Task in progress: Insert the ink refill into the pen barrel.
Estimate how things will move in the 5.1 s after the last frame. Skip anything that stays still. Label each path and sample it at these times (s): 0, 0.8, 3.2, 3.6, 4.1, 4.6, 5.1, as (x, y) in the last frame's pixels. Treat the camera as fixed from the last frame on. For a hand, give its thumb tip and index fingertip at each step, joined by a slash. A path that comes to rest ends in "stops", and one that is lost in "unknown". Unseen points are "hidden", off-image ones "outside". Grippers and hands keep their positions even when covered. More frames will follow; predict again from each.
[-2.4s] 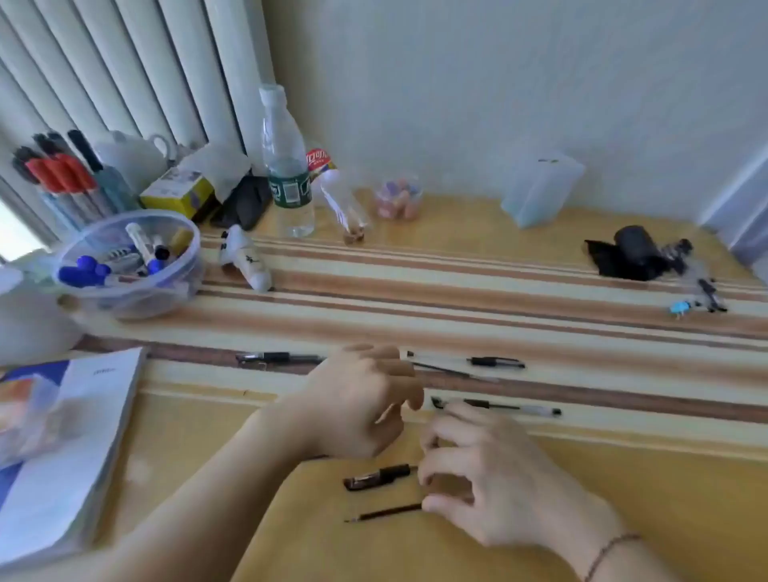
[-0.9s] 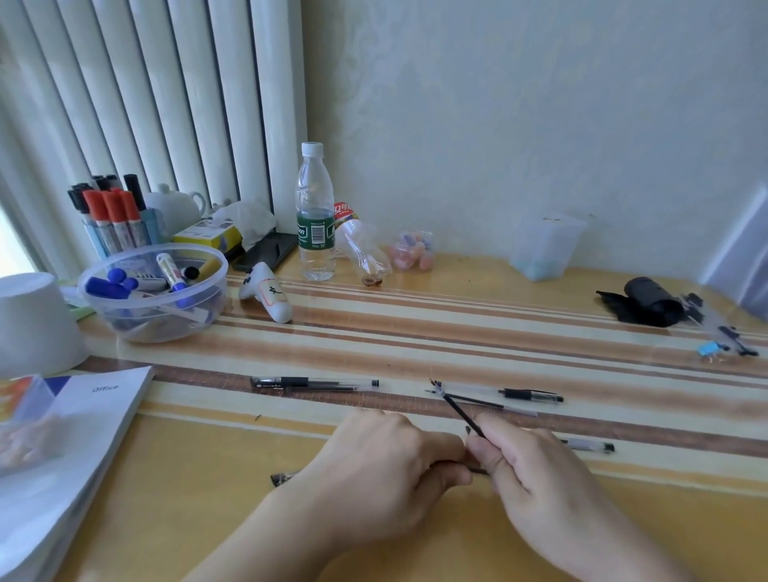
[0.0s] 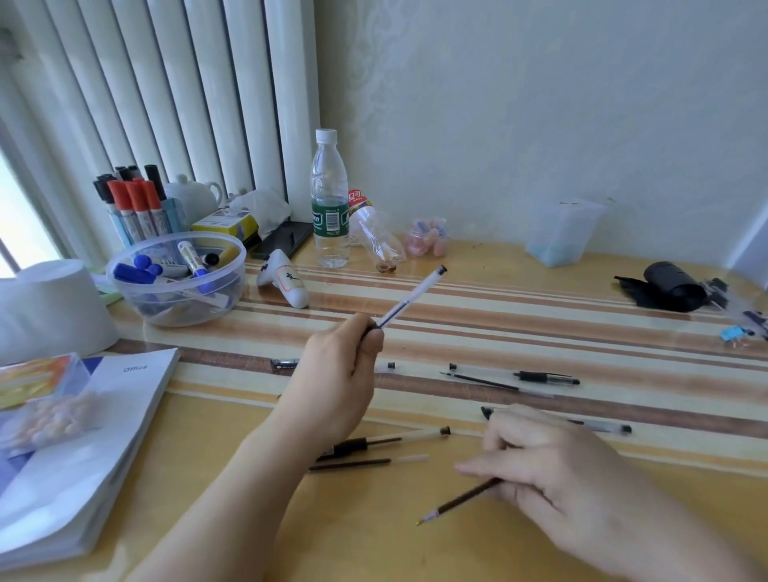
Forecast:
clear gel pen with black grip: (390, 316) (497, 408) (523, 480) (514, 490) (575, 405) (572, 407) (558, 377)
black ink refill: (478, 490) (450, 515) (447, 515) (446, 510) (491, 390) (490, 398) (461, 360)
left hand: (377, 328)/(370, 356) (456, 401)/(446, 405) (422, 374)/(420, 385) (422, 389)/(424, 388) (431, 379)/(429, 374) (436, 389)/(431, 392) (412, 368)/(410, 375)
right hand: (475, 486)/(441, 464) (524, 400)/(512, 417) (487, 508)/(474, 490) (490, 508)/(488, 506) (540, 419)/(527, 409) (534, 414)/(525, 405) (562, 363)/(537, 383)

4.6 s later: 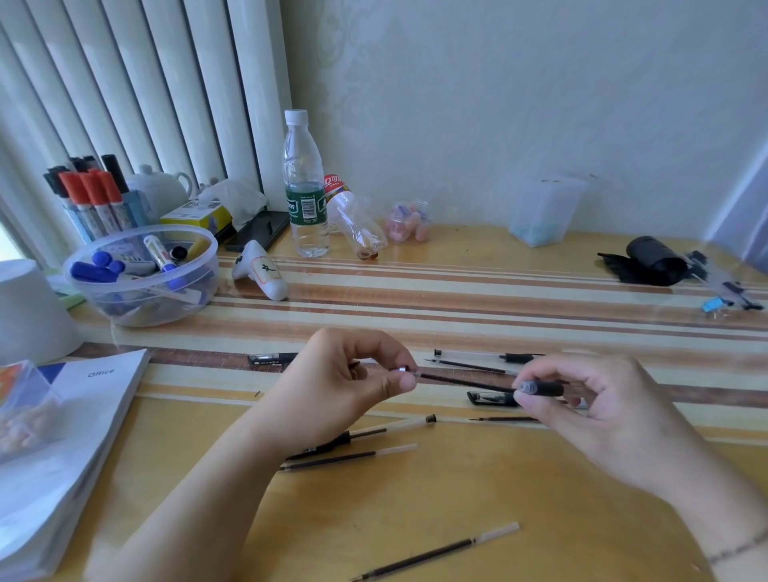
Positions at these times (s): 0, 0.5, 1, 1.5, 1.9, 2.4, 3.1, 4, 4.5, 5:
clear gel pen with black grip: (558, 389) (543, 358) (543, 362) (543, 368) (539, 376) (537, 378) (476, 404) (474, 412) (501, 378) (492, 377)
black ink refill: (474, 384) (444, 345) (450, 352) (444, 362) (437, 371) (437, 369) hidden hidden hidden hidden
left hand: (419, 377)/(413, 381) (393, 357)/(392, 364) (396, 363)/(396, 372) (389, 368)/(391, 374) (381, 371)/(387, 372) (379, 368)/(384, 372) (438, 396)/(442, 360) (436, 412)/(455, 372) (381, 370)/(409, 315) (427, 391)/(427, 372)
right hand: (519, 397)/(511, 389) (547, 343)/(522, 365) (537, 361)/(514, 357) (533, 365)/(505, 361) (523, 383)/(499, 366) (527, 380)/(497, 371) (479, 399)/(464, 359) (472, 411)/(473, 417) (500, 387)/(492, 377) (504, 384)/(489, 374)

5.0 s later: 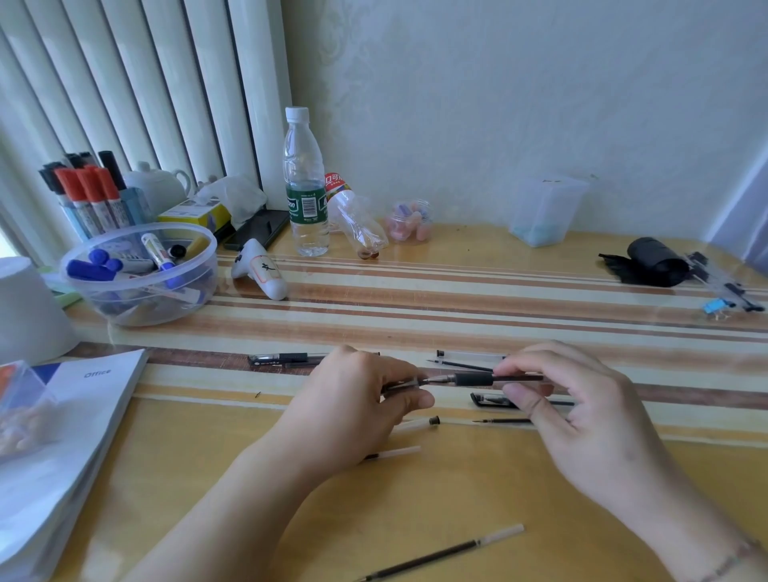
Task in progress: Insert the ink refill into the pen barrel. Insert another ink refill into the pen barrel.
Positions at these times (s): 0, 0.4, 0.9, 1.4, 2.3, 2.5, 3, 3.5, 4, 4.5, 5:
clear gel pen with black grip: (498, 378) (483, 400) (438, 467) (428, 495) stops
clear gel pen with black grip: (408, 426) (408, 426) (408, 426) (368, 434) (466, 414) (467, 417) (494, 396) (500, 393) (510, 394) (549, 399) (474, 441)
black ink refill: (378, 455) (378, 455) (378, 455) (378, 455) (378, 455) (378, 455) (378, 455) (378, 455) (378, 455) (378, 455) (363, 415)
black ink refill: hidden hidden hidden hidden hidden hidden hidden hidden (439, 376) (456, 373) (401, 454)
left hand: (432, 392)/(431, 373) (451, 406)/(440, 410) (396, 386)/(403, 378) (370, 435)/(359, 427) (451, 412)/(432, 421) (454, 415)/(442, 422) (443, 376)/(425, 401) (438, 363)/(422, 415) (413, 362)/(417, 390) (400, 351)/(406, 372) (366, 406)/(366, 401)
right hand: (510, 385)/(495, 375) (489, 404)/(476, 395) (451, 472)/(440, 462) (451, 444)/(443, 430) (475, 406)/(470, 422) (473, 410)/(471, 426) (503, 393)/(489, 408) (482, 396)/(488, 394) (485, 396)/(483, 390) (492, 403)/(483, 397) (422, 460)/(423, 441)

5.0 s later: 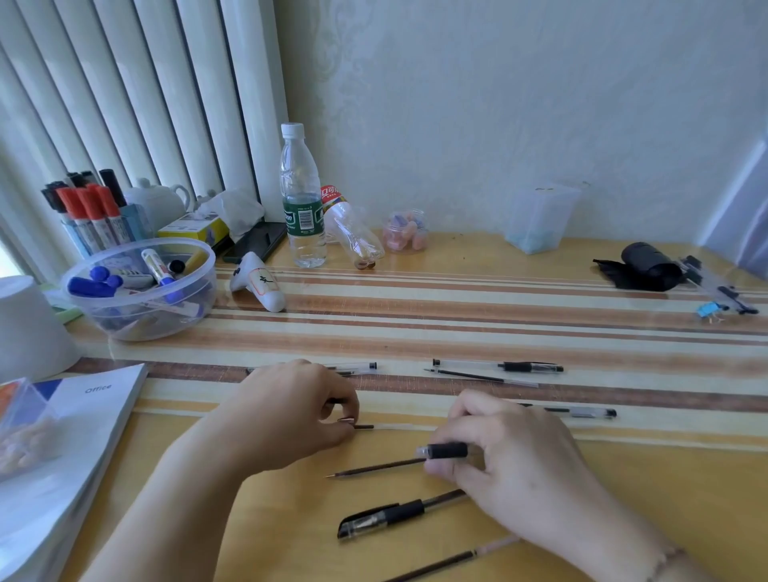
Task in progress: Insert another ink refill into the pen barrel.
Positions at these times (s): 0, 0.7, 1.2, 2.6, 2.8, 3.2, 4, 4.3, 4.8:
clear gel pen with black grip: (466, 450) (532, 405) (537, 410) (501, 400) (489, 402) (485, 408) (472, 417) (470, 414) (463, 413)
black ink refill: (358, 426) (412, 397) (414, 397) hidden hidden hidden hidden hidden hidden
left hand: (362, 417)/(362, 411) (392, 385)/(402, 397) (386, 385)/(403, 400) (436, 380)/(434, 359) (445, 391)/(438, 378) (445, 414)/(437, 407) (440, 413)/(425, 408) (437, 412)/(423, 407) (436, 395)/(426, 405)
right hand: (417, 470)/(418, 450) (480, 395)/(452, 391) (476, 408)/(457, 406) (470, 402)/(447, 389) (466, 407)/(437, 382) (471, 428)/(457, 400) (456, 440)/(473, 428) (462, 435)/(480, 433) (469, 416)/(483, 450)

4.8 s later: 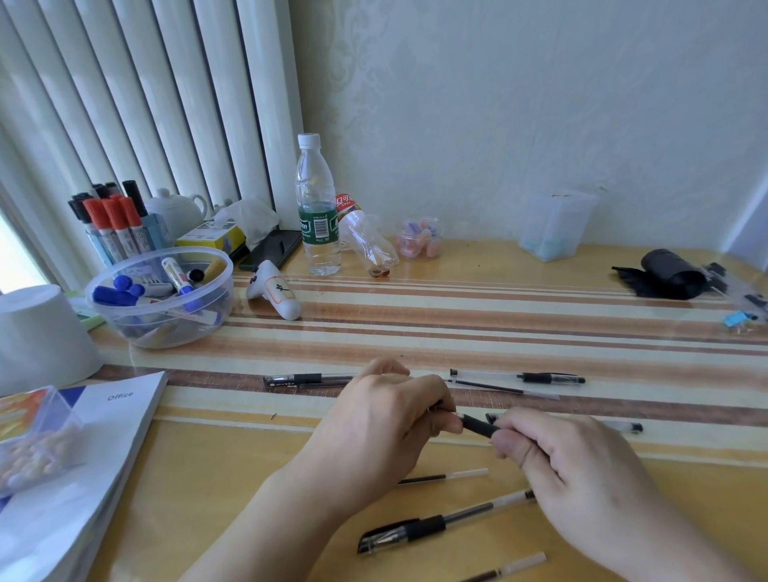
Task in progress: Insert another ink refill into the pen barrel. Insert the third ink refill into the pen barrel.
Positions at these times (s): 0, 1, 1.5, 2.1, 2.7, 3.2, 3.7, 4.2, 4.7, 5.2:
clear gel pen with black grip: (497, 433) (504, 422) (469, 429) (431, 462) (319, 458) stops
clear gel pen with black grip: (612, 425) (612, 425) (612, 425) (566, 424) (525, 408) (501, 435) (517, 425) (523, 428) (528, 424) (597, 423)
left hand: (456, 408)/(446, 418) (445, 408)/(469, 401) (465, 432)/(443, 432) (420, 471)/(413, 449) (478, 431)/(458, 370) (492, 438)/(464, 440) (460, 407)/(433, 437) (464, 388)/(440, 434) (457, 389)/(439, 427) (439, 374)/(430, 410)
right hand: (492, 430)/(506, 465) (499, 428)/(493, 413) (494, 425)/(485, 388) (550, 413)/(550, 403) (517, 412)/(511, 410) (497, 425)/(488, 439) (503, 435)/(486, 418) (481, 451)/(508, 432) (492, 444)/(512, 429) (522, 419)/(505, 407)

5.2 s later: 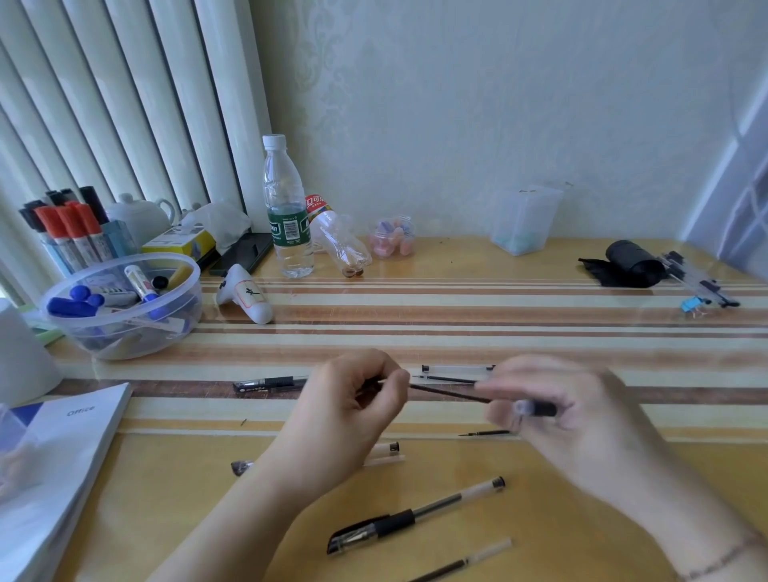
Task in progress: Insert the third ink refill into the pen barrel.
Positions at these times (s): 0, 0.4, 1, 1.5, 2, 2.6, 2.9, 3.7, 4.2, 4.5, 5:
clear gel pen with black grip: (548, 409) (554, 418) (542, 406) (540, 404) (546, 355) (539, 364) (544, 363) (480, 412) (474, 428) (474, 429) (480, 409)
black ink refill: (494, 432) (494, 432) (499, 413) (476, 404) (448, 377) (452, 375) (443, 358) hidden hidden hidden hidden
black ink refill: (456, 395) (510, 446) (513, 466) stops
left hand: (404, 370)/(396, 406) (408, 380)/(401, 409) (431, 413)/(433, 412) (436, 408)/(437, 405) (405, 378)/(409, 391) (408, 374)/(406, 394) (395, 363)/(394, 386) (432, 422)/(445, 399) (437, 425)/(454, 381) (443, 428)/(429, 418) (454, 430)/(430, 394)
right hand: (483, 410)/(469, 399) (514, 453)/(527, 437) (514, 412)/(510, 416) (498, 413)/(501, 415) (549, 347)/(527, 376) (546, 342)/(541, 387) (558, 344)/(545, 377) (496, 428)/(451, 400) (472, 411)/(441, 383) (456, 438)/(466, 435) (477, 404)/(472, 409)

